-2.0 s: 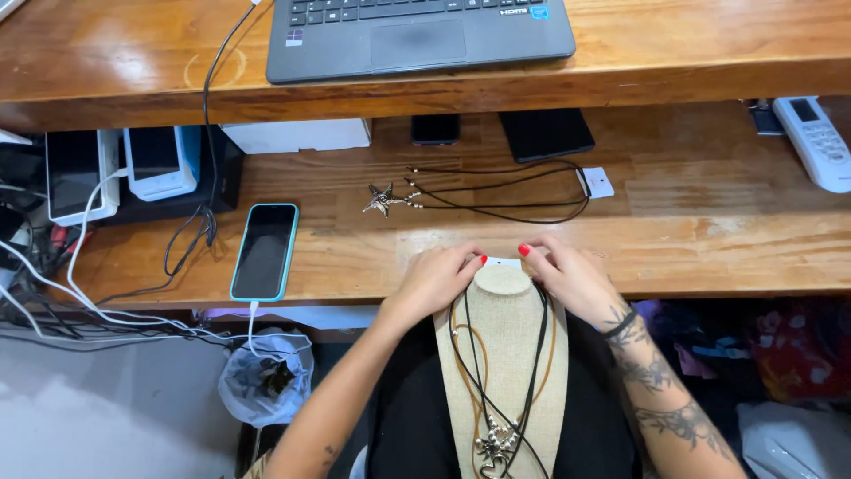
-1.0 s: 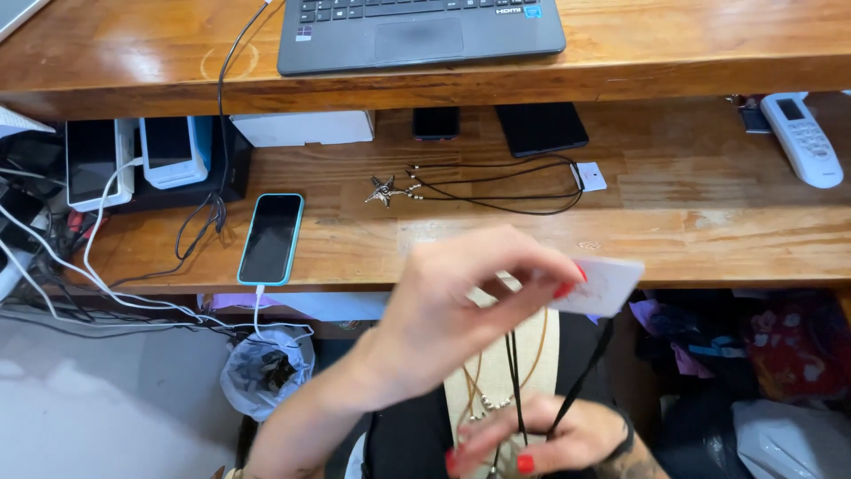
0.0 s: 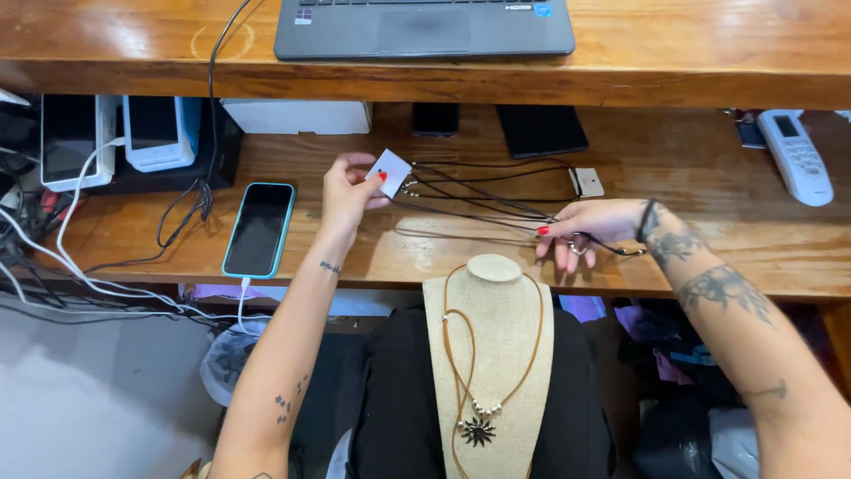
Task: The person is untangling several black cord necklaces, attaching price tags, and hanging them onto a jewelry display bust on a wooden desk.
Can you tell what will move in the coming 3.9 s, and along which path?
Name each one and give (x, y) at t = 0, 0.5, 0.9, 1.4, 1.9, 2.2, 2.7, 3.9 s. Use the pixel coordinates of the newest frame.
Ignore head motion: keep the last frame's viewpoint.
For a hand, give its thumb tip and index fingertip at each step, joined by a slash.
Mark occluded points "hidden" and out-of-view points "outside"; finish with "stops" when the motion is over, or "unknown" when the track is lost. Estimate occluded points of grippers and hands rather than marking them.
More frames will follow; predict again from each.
black cord necklace with heart pendant: (499, 216) (472, 216) stops
brown cord necklace with sun pendant: (485, 367) (485, 367) (485, 367) (486, 335) (497, 314) (515, 301) (522, 246) (528, 230)
left hand: (384, 176)/(373, 161) (349, 186)/(337, 175) (419, 259)/(410, 263) (466, 285)/(455, 284) (492, 276)/(479, 247) (492, 269)/(488, 245) (445, 249)/(442, 240) (490, 265)/(495, 298)
right hand: (541, 232)/(541, 255) (570, 205)/(572, 229) (604, 206)/(596, 220) (485, 271)/(465, 238) (511, 278)/(483, 234) (549, 264)/(510, 230) (688, 209)/(662, 239) (569, 257)/(551, 192)

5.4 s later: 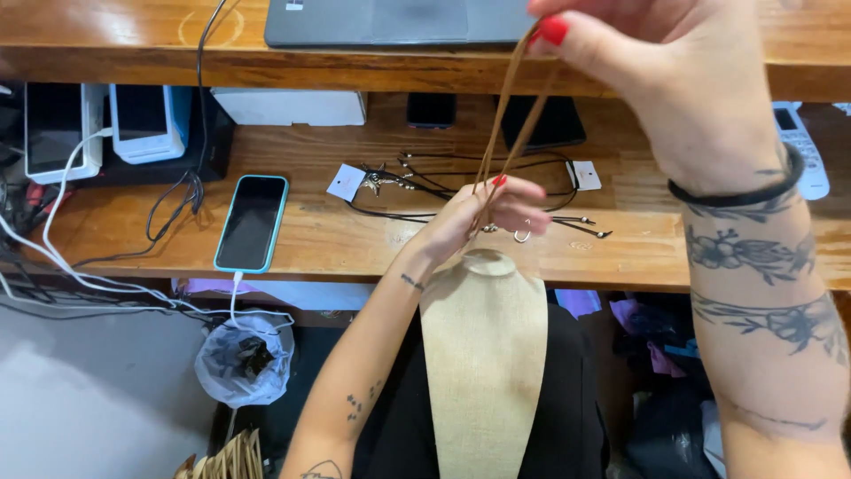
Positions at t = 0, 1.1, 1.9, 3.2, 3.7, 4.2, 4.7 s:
brown cord necklace with sun pendant: (505, 140) (535, 240) (526, 242) stops
left hand: (502, 181)/(535, 199) (473, 239)/(468, 239) (419, 220)/(424, 225) stops
right hand: (544, 22)/(546, 6) (623, 236)/(618, 227) (635, 236)/(628, 223) (629, 234)/(629, 223) stops

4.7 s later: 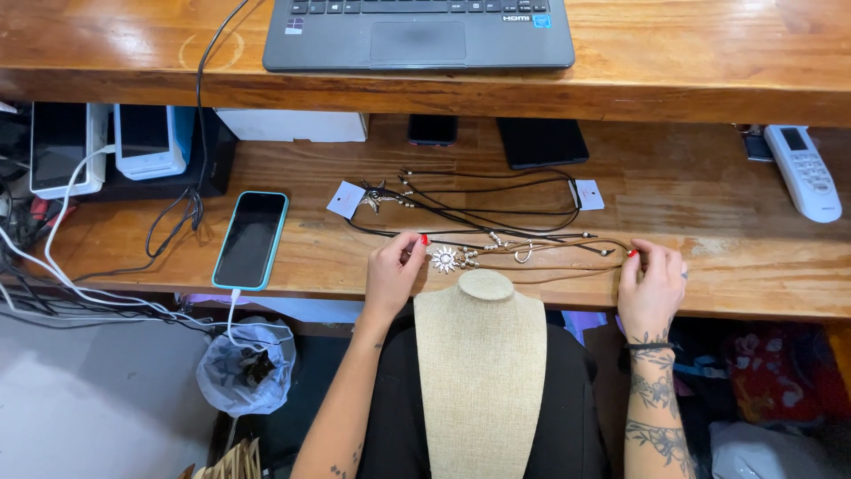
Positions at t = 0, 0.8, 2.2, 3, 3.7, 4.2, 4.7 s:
brown cord necklace with sun pendant: (528, 257) (528, 256) (528, 255) (527, 255) (532, 238) (565, 129) (608, 398)
left hand: (422, 242)/(428, 246) (422, 241)/(427, 246) (422, 242)/(427, 246) (423, 241)/(428, 246) (425, 240)/(431, 250) (541, 217)/(501, 147) (576, 437)/(617, 412)
right hand: (637, 254)/(635, 245) (637, 254)/(636, 245) (629, 253)/(632, 244) (627, 254)/(631, 250) (627, 197)/(629, 192) (588, 23)/(589, 23) (700, 328)/(673, 313)

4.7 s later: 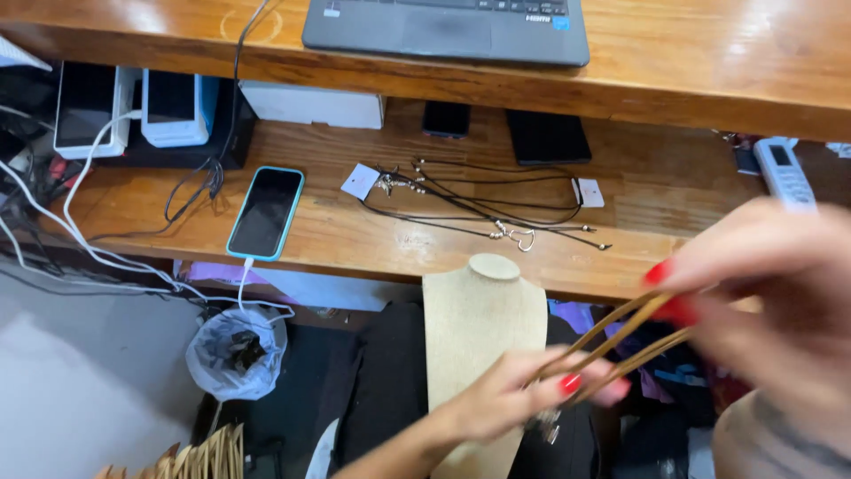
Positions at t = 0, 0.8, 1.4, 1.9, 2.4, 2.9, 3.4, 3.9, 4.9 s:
black cord necklace with heart pendant: (476, 217) (476, 217) (476, 217) (476, 217) (476, 217) (476, 217) (478, 218) (486, 205) (635, 137)
brown cord necklace with sun pendant: (605, 349) (485, 353) (489, 356) stops
left hand: (573, 385)/(610, 369) (460, 389)/(495, 380) (469, 389)/(498, 384) (460, 456)/(480, 437) (369, 421)/(394, 420) (366, 196)/(345, 185) (374, 198)/(345, 178) (420, 165)/(396, 128) (545, 182)/(564, 203)
right hand: (689, 284)/(666, 270) (471, 241)/(471, 246) (496, 263)/(485, 259) (517, 253)/(503, 253) (557, 237)/(532, 244) (569, 243)/(534, 262) (569, 245)/(535, 261) (570, 233)/(541, 245) (802, 25)/(740, 54)

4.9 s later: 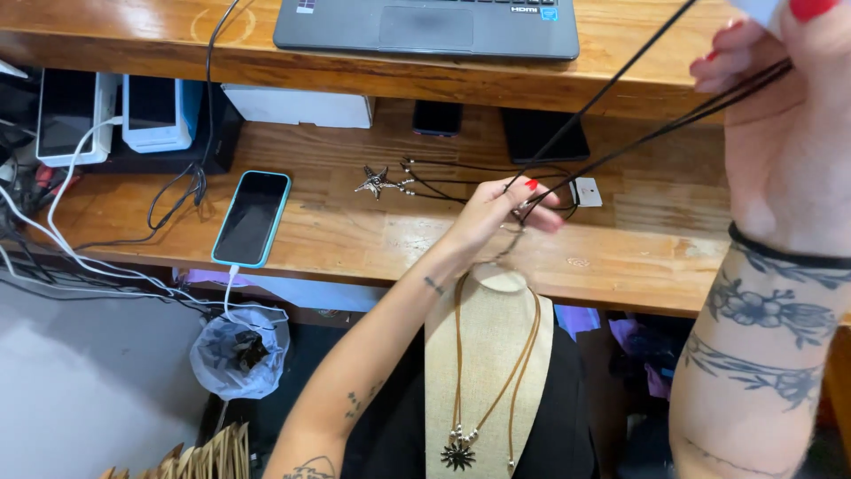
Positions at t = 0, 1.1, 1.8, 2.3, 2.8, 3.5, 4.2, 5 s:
black cord necklace with heart pendant: (625, 133) (490, 357) (490, 358) (485, 360) (475, 359) stops
left hand: (532, 182)/(554, 203) (474, 404)/(512, 411) (473, 428)/(505, 429) (469, 457)/(487, 461) (408, 470)/(424, 463) (436, 177)/(447, 171) (447, 202)/(443, 181) (445, 202)/(443, 183)
right hand: (803, 8)/(734, 42) (491, 228)/(489, 231) (477, 251)/(479, 246) (479, 250)/(493, 242) (518, 237)/(512, 231) (590, 216)/(584, 218) (570, 205)/(598, 198) (572, 211)/(608, 196)

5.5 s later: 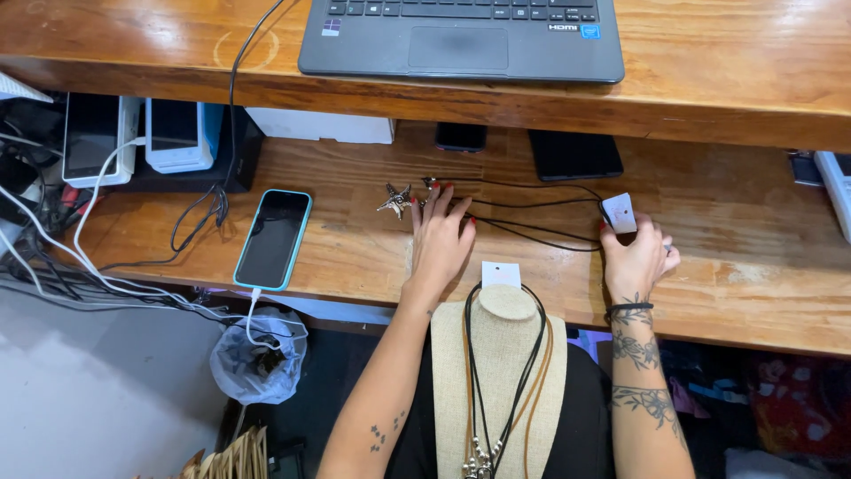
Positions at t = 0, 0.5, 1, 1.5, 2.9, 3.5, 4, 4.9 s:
black cord necklace with starfish pendant: (507, 209) (504, 211) (508, 210) (480, 212) (500, 415) (507, 379) (497, 386) (501, 390)
left hand: (473, 221)/(470, 200) (473, 221)/(470, 200) (473, 221)/(471, 200) (489, 213)/(454, 168) outside (487, 458)/(511, 448) (491, 478)/(491, 433) (423, 457)/outside
right hand: (605, 228)/(629, 218) (603, 229)/(622, 222) (612, 216)/(626, 208) (523, 202)/(525, 187) (632, 245)/(597, 224) (533, 219)/(522, 203) (492, 248)/(485, 232) (498, 263)/(508, 264)

